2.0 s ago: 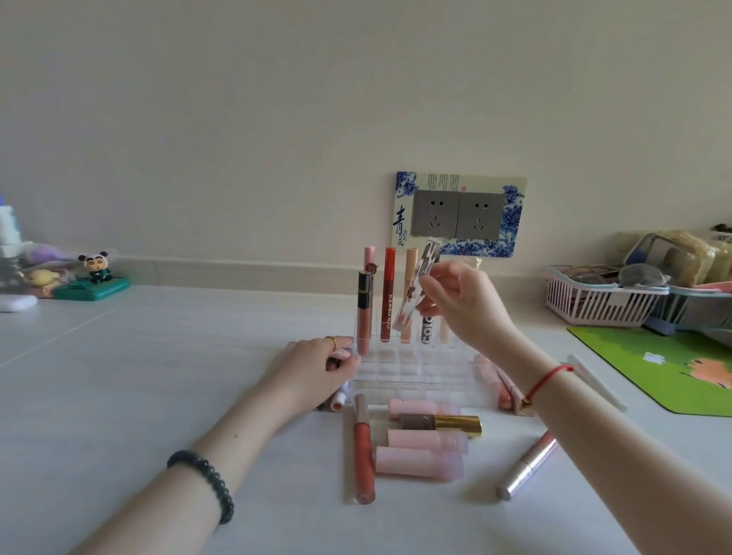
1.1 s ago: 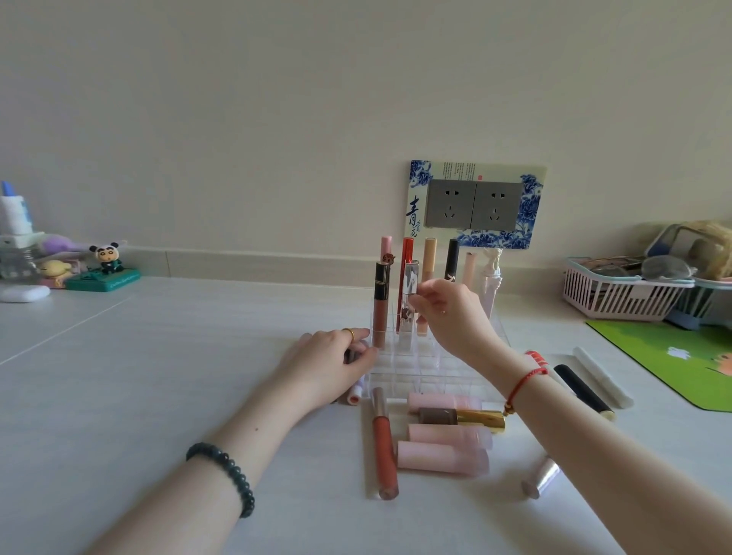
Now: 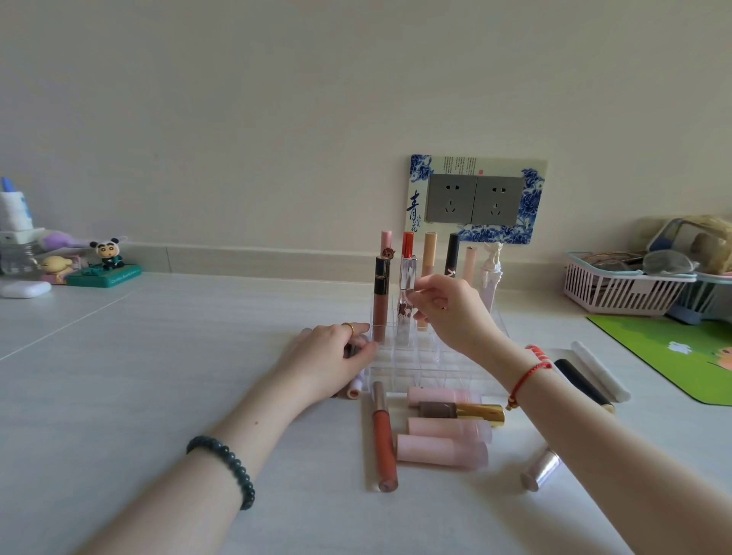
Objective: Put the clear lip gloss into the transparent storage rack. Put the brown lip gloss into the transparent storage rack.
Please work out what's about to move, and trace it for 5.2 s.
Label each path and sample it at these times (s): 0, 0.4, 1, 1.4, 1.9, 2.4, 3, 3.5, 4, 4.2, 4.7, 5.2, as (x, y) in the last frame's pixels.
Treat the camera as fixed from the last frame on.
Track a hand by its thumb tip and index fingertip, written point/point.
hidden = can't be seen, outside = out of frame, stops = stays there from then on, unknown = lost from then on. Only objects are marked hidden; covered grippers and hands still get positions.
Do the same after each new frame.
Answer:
brown lip gloss with frosted cap: hidden hidden (308, 366) (308, 366) (311, 363) (313, 367) (344, 308) (411, 258) (412, 265) (443, 252) (433, 296) (430, 298)
left hand: (374, 337)/(368, 343) (371, 339)/(363, 348) (304, 290)/(307, 295) (317, 332)/(310, 337) (317, 352)/(293, 368) (323, 354)/(300, 369) (351, 293)/(345, 318) (382, 270)/(382, 259) (404, 300)/(408, 284) (368, 301)/(372, 287) (340, 312)/(345, 305) (332, 312)/(336, 307)
right hand: (409, 290)/(407, 281) (410, 292)/(409, 281) (423, 247)/(421, 248) (364, 314)/(356, 316) (369, 319)/(361, 321) (370, 315)/(363, 317) (358, 335)/(345, 292) (404, 246)/(406, 237) (405, 280)/(402, 255) (439, 255)/(438, 235) (430, 294)/(432, 273) (426, 299)/(428, 279)

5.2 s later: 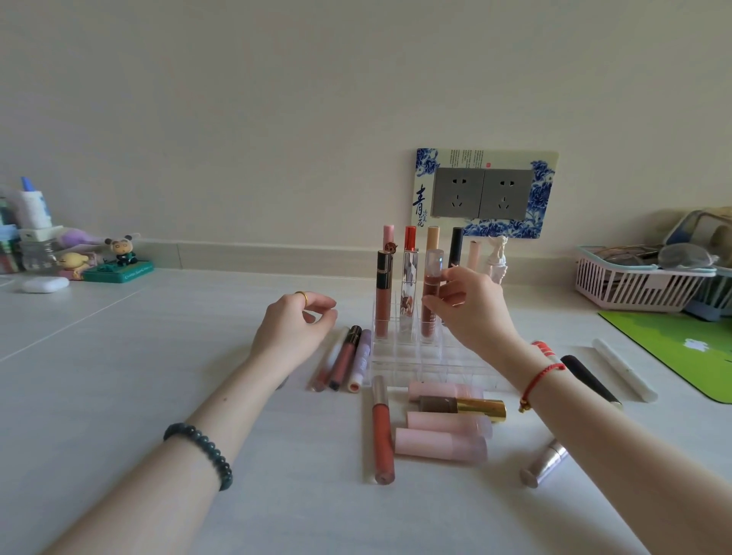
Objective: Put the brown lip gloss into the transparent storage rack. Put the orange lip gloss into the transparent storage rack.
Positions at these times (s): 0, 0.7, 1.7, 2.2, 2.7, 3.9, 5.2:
orange lip gloss with silver cap: (382, 430) (382, 430) (389, 333) (435, 298) (461, 283) (454, 299) (454, 299)
metallic silver-pink lip gloss: (546, 462) (546, 462) (546, 462) (546, 462) (546, 462) (546, 462) (527, 347)
left hand: (334, 306)/(339, 301) (358, 328)/(337, 353) (390, 294)/(376, 324) (414, 284)/(410, 287) (343, 290)/(345, 297) (359, 317)/(363, 323) (508, 352)/(515, 343)
right hand: (428, 293)/(430, 274) (424, 245)/(431, 265) (407, 325)/(403, 324) (424, 317)/(421, 306) (456, 286)/(452, 284) (454, 297)/(460, 287) (501, 356)/(508, 354)

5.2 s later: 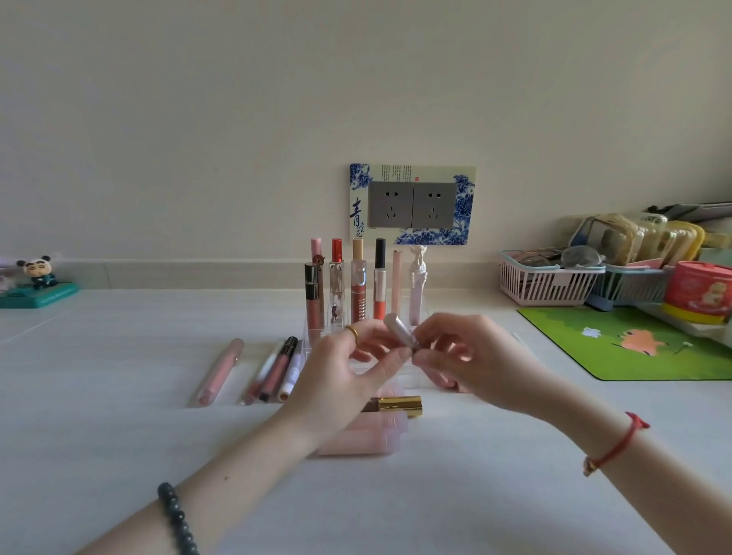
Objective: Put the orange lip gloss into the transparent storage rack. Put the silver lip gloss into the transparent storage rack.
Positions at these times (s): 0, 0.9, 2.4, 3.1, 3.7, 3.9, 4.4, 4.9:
metallic silver-pink lip gloss: (414, 346) (394, 307) stops
long pale pink lip gloss: (221, 372) (221, 372) (213, 372) (307, 297) (403, 267) (428, 274) (420, 300) (416, 301)
left hand: (412, 351)/(417, 343) (361, 373)/(367, 361) (229, 365)/(207, 387) (318, 305)/(325, 294) (327, 319)/(330, 310) (292, 319)/(293, 313) (279, 337)/(278, 332) (281, 340)/(275, 338)
right hand: (408, 355)/(410, 352) (393, 301)/(395, 302) (414, 298)/(418, 298) (345, 311)/(343, 287) (405, 253)/(401, 246) (430, 258)/(427, 252) (419, 286)/(418, 276) (415, 289)/(417, 275)

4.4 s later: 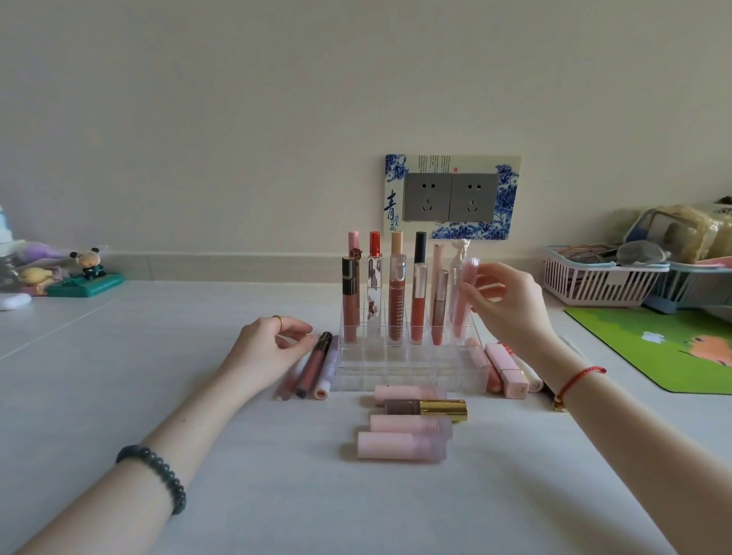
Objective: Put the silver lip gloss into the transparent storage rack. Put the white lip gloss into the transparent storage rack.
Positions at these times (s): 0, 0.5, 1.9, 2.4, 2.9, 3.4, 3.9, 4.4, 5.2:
long pale pink lip gloss: (465, 298) (458, 299) (444, 300) stops
white lip gloss with pink gradient base: (293, 377) (293, 377) (285, 300) (328, 293) (344, 301) (347, 313) stops
left hand: (315, 332)/(314, 327) (317, 335)/(310, 333) (281, 306)/(281, 292) (336, 299)/(339, 282) (353, 302)/(354, 291) (351, 311)/(352, 299) (351, 316)/(353, 301) (349, 318)/(349, 306) (323, 351)/(307, 345)
right hand: (462, 282)/(461, 272) (457, 285)/(460, 271) (507, 251)/(499, 244) (372, 317)/(353, 297) (381, 328)/(350, 305) (379, 335)/(353, 308) (378, 338)/(352, 313) (378, 338)/(355, 311) (398, 329)/(379, 303)

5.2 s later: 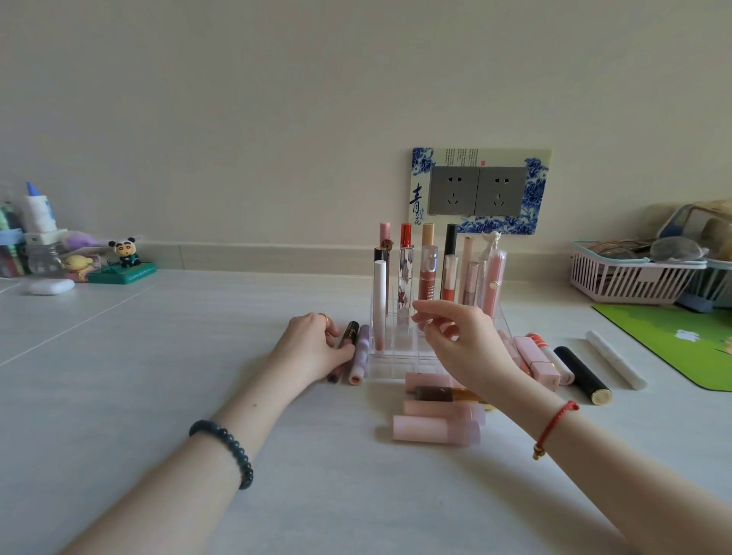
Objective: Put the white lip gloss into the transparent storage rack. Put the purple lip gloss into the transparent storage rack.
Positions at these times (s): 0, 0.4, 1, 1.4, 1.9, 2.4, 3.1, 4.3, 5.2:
rose lip gloss with black cap: (344, 349) (341, 345) (384, 269) (411, 283) (414, 289) (406, 307) stops
purple lip gloss: (360, 355) (360, 355) (360, 355) (360, 355) (360, 355) (360, 355) (362, 354) (314, 261) (464, 268)
left hand: (353, 339)/(337, 333) (339, 343)/(329, 358) (391, 282)/(388, 259) (416, 297)/(413, 283) (349, 275)/(356, 273) (349, 317)/(354, 316) (357, 336)/(353, 338) (310, 274)/(314, 281) (360, 268)/(369, 265)
right hand: (429, 319)/(410, 293) (431, 321)/(411, 295) (417, 298)/(412, 273) (411, 299)/(402, 284) (417, 297)/(411, 290) (405, 309)/(403, 301) (405, 307)/(405, 300) (443, 294)/(439, 284) (454, 269)/(449, 260)

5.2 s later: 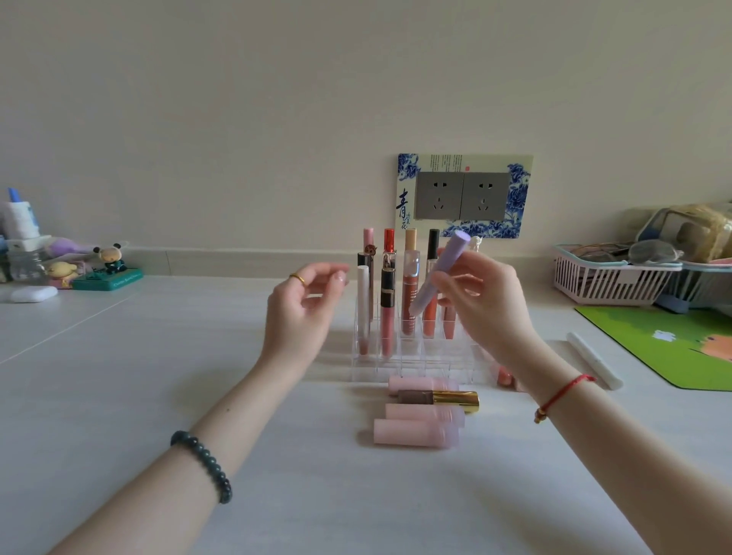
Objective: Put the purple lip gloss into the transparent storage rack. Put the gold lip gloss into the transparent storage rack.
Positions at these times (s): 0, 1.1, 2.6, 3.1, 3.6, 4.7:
purple lip gloss: (439, 274) (411, 314) stops
plain white lip gloss: (595, 360) (595, 360) (593, 359) (581, 238) (461, 293) (432, 317)
left hand: (342, 274)/(349, 270) (357, 329)/(356, 326) (356, 335)/(359, 337) (357, 334)/(360, 336) stops
right hand: (434, 273)/(429, 265) (402, 312)/(414, 294) (586, 358)/(599, 355) (579, 232)/(584, 226) (459, 282)/(456, 271) (425, 311)/(440, 291)

